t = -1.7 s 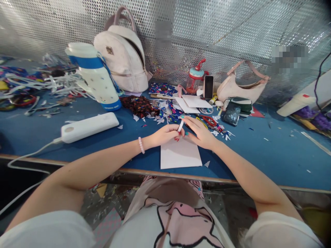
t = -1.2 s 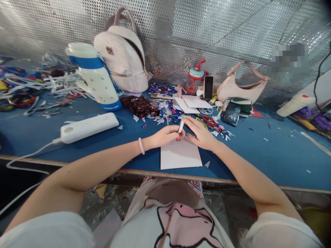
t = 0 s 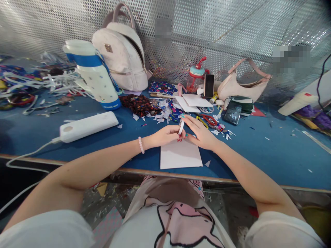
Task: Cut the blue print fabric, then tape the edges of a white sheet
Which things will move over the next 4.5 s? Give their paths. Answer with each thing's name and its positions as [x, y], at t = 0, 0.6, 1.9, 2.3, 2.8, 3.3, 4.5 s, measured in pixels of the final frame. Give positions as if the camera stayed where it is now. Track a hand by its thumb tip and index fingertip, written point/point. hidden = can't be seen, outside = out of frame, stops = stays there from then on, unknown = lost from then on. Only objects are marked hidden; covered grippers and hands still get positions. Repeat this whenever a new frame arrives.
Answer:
left hand: [179, 138]/[183, 138] [182, 138]/[185, 138] [178, 144]/[186, 138] [182, 144]/[186, 138] [184, 139]/[187, 137] [184, 139]/[186, 138] [182, 128]/[186, 129]

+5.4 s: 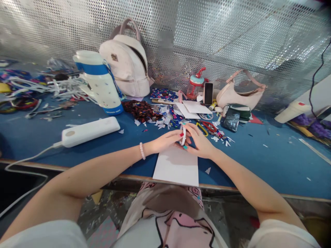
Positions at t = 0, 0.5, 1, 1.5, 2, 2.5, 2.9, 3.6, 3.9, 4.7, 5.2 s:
white tape roll: [184, 135] [185, 135] [185, 136] [186, 135] [186, 135] [186, 135] [186, 135] [187, 134] [187, 134] [189, 132] [190, 132]
left hand: [184, 135]/[190, 138] [189, 142]/[194, 140] [188, 139]/[190, 144] [183, 138]/[192, 138] [182, 135]/[190, 138] [182, 135]/[189, 140] [182, 135]/[189, 141] [181, 136]/[190, 138] [180, 136]/[190, 137] [178, 131]/[181, 130] [176, 130]/[178, 130]
right hand: [184, 147]/[181, 126] [183, 145]/[184, 125] [183, 145]/[182, 127] [185, 143]/[183, 126] [185, 141]/[184, 125] [186, 141]/[184, 125] [185, 141]/[183, 125] [185, 140]/[183, 125] [185, 140]/[184, 124] [187, 137]/[186, 127] [189, 134]/[192, 140]

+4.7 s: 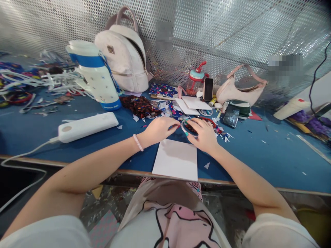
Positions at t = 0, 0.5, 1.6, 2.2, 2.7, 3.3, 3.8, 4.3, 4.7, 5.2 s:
left hand: [177, 127]/[180, 126] [176, 125]/[177, 126] [172, 117]/[172, 118] [171, 137]/[171, 131] [174, 135]/[176, 127] [182, 141]/[183, 139] [188, 154]/[190, 141] [188, 158]/[193, 144] [177, 175]/[191, 151] [186, 147]/[177, 143]
right hand: [187, 133]/[186, 123] [189, 130]/[192, 136] [191, 129]/[188, 129] stops

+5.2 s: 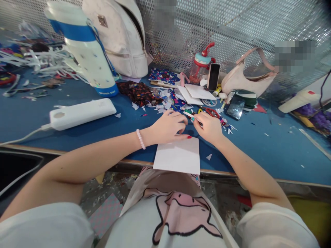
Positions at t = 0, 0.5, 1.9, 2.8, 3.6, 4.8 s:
white paper sheet: [177, 154] [177, 148] [181, 150] [176, 123] [184, 142] [175, 137]
left hand: [188, 138]/[179, 134] [191, 166]/[199, 144] [175, 171]/[199, 167] [178, 133]/[192, 136] [179, 141]/[193, 143] [188, 150]/[197, 144]

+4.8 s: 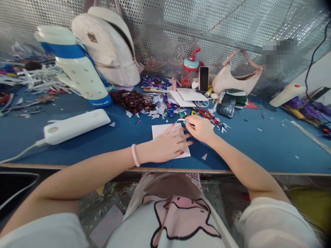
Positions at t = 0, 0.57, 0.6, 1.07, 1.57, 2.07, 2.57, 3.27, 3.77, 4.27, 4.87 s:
left hand: [183, 152]/[192, 146] [170, 127]/[171, 122] [169, 127]/[169, 121] [185, 155]/[183, 135] [179, 131]/[182, 132] [174, 129]/[178, 123] [181, 156]/[186, 136] [185, 177]/[197, 166] [185, 167]/[194, 155] [170, 133]/[172, 143] [174, 125]/[172, 123]

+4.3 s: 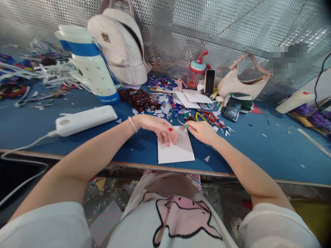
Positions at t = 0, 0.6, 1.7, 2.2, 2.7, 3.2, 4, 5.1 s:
left hand: [174, 132]/[176, 142] [178, 125]/[176, 122] [178, 135]/[181, 125] [184, 149]/[184, 128] [183, 167]/[188, 141] [158, 171]/[178, 151] [180, 151]/[187, 146] [163, 142]/[163, 130]

